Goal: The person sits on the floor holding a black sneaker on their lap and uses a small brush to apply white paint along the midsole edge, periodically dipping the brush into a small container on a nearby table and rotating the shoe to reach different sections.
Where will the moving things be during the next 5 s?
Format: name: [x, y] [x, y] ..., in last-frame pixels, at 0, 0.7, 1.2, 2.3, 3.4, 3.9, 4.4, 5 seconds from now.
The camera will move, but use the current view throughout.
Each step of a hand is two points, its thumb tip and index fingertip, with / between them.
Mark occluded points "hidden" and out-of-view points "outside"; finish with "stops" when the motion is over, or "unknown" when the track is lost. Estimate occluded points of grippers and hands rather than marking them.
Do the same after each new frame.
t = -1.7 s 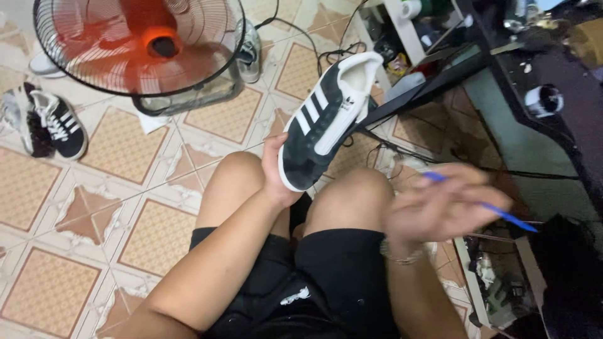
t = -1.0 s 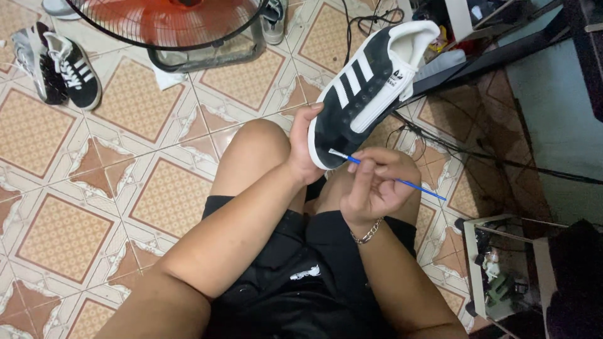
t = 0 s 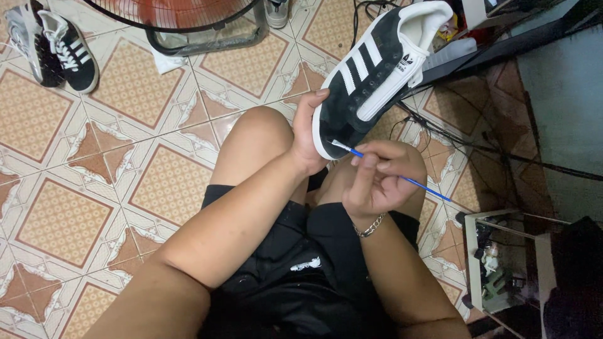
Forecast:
black sneaker with white stripes, unlaced: [376, 80] [376, 81] [376, 80] [374, 81] [338, 95] [332, 96] [337, 98] [371, 72]
small blue paintbrush: [389, 170] [388, 171] [387, 171] [385, 170] outside outside outside [413, 159]
left hand: [320, 89]/[357, 93] [320, 91]/[358, 95] [319, 90]/[356, 94] [319, 89]/[355, 94] [297, 97]/[330, 92] [289, 99]/[325, 101] [297, 97]/[330, 84] [316, 85]/[354, 82]
right hand: [370, 153]/[388, 160] [367, 151]/[386, 159] [366, 152]/[386, 162] [366, 152]/[386, 160] outside outside outside [396, 147]/[413, 154]

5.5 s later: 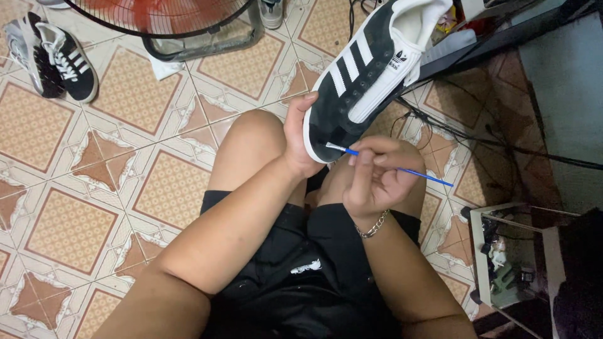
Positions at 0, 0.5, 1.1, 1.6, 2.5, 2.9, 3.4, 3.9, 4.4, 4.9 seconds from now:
black sneaker with white stripes, unlaced: [367, 77] [366, 79] [366, 79] [361, 77] [330, 93] [336, 96] [359, 81] [367, 77] stops
small blue paintbrush: [388, 165] [390, 170] [387, 169] [456, 182] outside outside [496, 184] [388, 165] stops
left hand: [309, 93]/[349, 92] [308, 93]/[348, 93] [308, 92]/[348, 93] [305, 92]/[347, 88] [285, 95]/[330, 89] [293, 97]/[335, 90] [305, 93]/[344, 86] [306, 90]/[346, 88] stops
right hand: [365, 150]/[385, 155] [365, 151]/[386, 159] [364, 153]/[384, 159] [433, 164]/[441, 173] outside outside [475, 157]/[483, 166] [365, 152]/[385, 155] stops

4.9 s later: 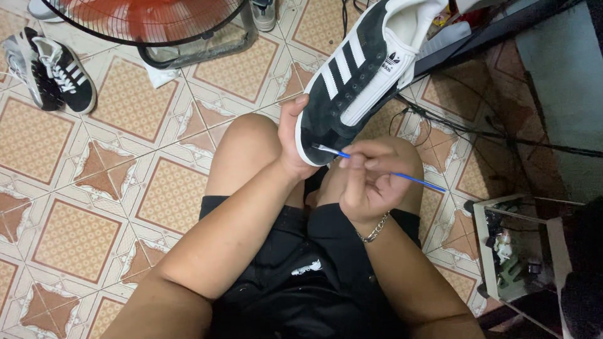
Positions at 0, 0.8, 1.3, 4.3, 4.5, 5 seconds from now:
black sneaker with white stripes, unlaced: [363, 78] [363, 76] [274, 30] outside [87, 329] outside
small blue paintbrush: [380, 168] [380, 167] [448, 153] hidden [458, 45] [458, 43]
left hand: [299, 94]/[341, 93] [300, 94]/[343, 93] [237, 74]/[288, 54] [120, 268]/outside [179, 251]/[130, 237] [152, 292]/[124, 274]
right hand: [357, 155]/[378, 160] [355, 153]/[374, 159] [445, 145]/[454, 150] unknown

